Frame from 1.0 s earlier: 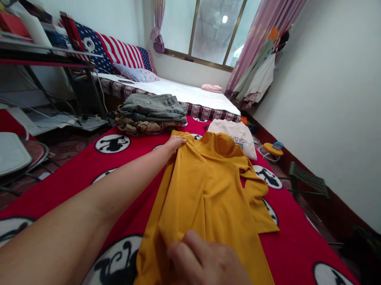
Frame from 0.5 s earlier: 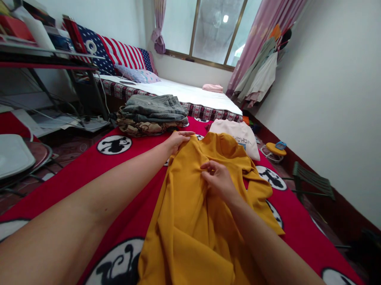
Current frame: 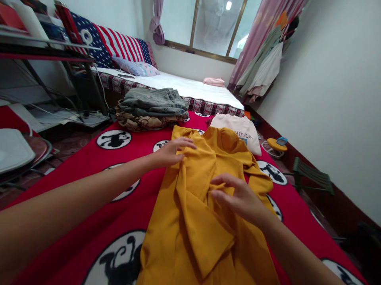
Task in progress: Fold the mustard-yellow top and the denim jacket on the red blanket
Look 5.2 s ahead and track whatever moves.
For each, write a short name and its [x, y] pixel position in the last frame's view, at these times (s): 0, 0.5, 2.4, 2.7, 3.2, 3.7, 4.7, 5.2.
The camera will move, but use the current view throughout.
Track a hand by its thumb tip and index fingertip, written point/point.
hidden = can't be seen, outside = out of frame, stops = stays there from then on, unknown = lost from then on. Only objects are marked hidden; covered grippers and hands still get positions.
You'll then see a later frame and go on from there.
mustard-yellow top: [208, 206] [207, 219] [207, 209] [206, 209] [205, 209] [204, 212] [195, 185] [193, 192]
left hand: [183, 157]/[197, 151] [181, 208]/[187, 216] [201, 185]/[206, 168] [190, 179]/[206, 168] [180, 159]/[186, 153] [183, 102]/[186, 104] [210, 195]/[213, 181] [208, 189]/[210, 182]
right hand: [213, 195]/[210, 183] [231, 235]/[217, 236] unknown

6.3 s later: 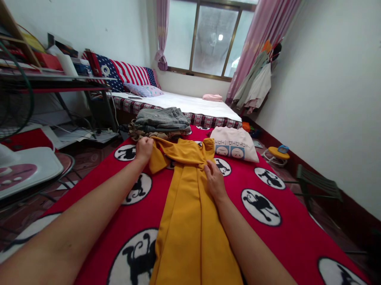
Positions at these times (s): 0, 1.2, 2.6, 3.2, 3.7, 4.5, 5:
mustard-yellow top: [193, 207] [195, 202] [195, 201] [193, 200] [198, 165] [193, 164] [189, 157]
left hand: [152, 138]/[155, 142] [199, 175]/[197, 164] [177, 239]/[182, 246] [168, 243]/[184, 252] [189, 158]/[190, 155] [181, 166]/[183, 161] [174, 158]/[176, 156]
right hand: [205, 165]/[205, 161] [207, 156]/[208, 158] [227, 188]/[217, 181] [215, 244]/[201, 225] unknown

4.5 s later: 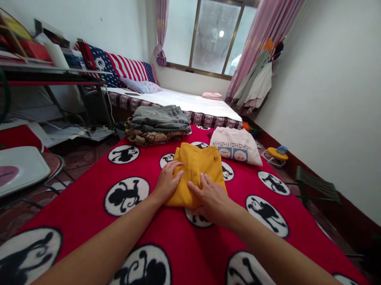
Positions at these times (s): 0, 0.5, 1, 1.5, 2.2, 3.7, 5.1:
mustard-yellow top: [198, 173] [195, 165] [219, 139] [227, 137] [233, 135] [236, 136] [236, 136]
denim jacket: [160, 118] [160, 118] [160, 118] [160, 118] [160, 118] [166, 116] [170, 186]
left hand: [182, 171]/[184, 164] [174, 162]/[176, 159] [174, 163]/[174, 158] [176, 165]/[176, 159] [179, 169]/[182, 164] [159, 123]/[159, 116] [139, 206]/[139, 173]
right hand: [193, 213]/[189, 182] [199, 186]/[194, 181] [237, 123]/[235, 122] unknown

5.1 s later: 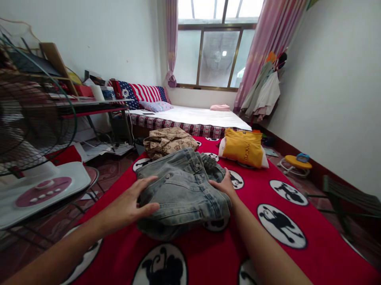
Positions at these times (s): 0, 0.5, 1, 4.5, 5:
denim jacket: [183, 192] [201, 200] [229, 216] [188, 211] [216, 232]
left hand: [160, 206]/[159, 181] [177, 199]/[179, 192] [185, 170]/[182, 161] unknown

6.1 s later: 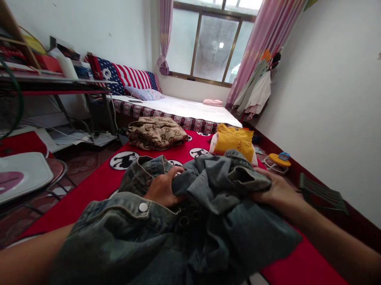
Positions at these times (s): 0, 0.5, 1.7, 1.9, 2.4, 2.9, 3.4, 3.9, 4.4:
denim jacket: [188, 218] [186, 166] [183, 215] [181, 209] [180, 208] [176, 211] [177, 209] [181, 204] [181, 202]
left hand: [186, 192]/[185, 170] [170, 166]/[165, 153] [155, 234]/[158, 214] [186, 187]/[188, 160] [155, 133]/[156, 130] [88, 154]/[91, 146] [164, 152]/[165, 142] [170, 164]/[167, 156] [170, 165]/[167, 157]
right hand: [246, 191]/[240, 173] [204, 162]/[207, 146] [226, 208]/[224, 205] [199, 166]/[210, 143] [230, 147]/[235, 141] [303, 194]/[314, 191] [240, 159]/[240, 149] [239, 162]/[244, 151] [234, 154]/[242, 145]

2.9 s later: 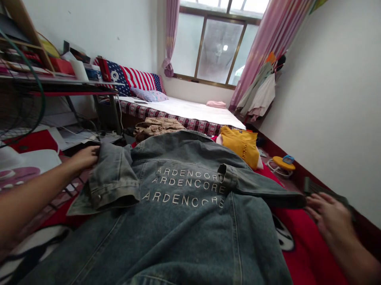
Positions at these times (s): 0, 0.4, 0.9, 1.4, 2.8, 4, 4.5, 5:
denim jacket: [182, 210] [182, 207] [185, 204] [185, 201] [182, 197] [182, 197] [183, 199] [180, 199]
left hand: [101, 152]/[104, 144] [171, 153]/[172, 142] [175, 164]/[172, 156] [175, 165]/[172, 157] [170, 162]/[173, 151] [153, 258]/[142, 268] unknown
right hand: [307, 198]/[319, 195] [244, 162]/[245, 152] [243, 164]/[248, 154] [238, 156]/[247, 148] [215, 160]/[216, 147] [267, 270]/[251, 247] [232, 175]/[220, 169] [230, 175]/[224, 173]

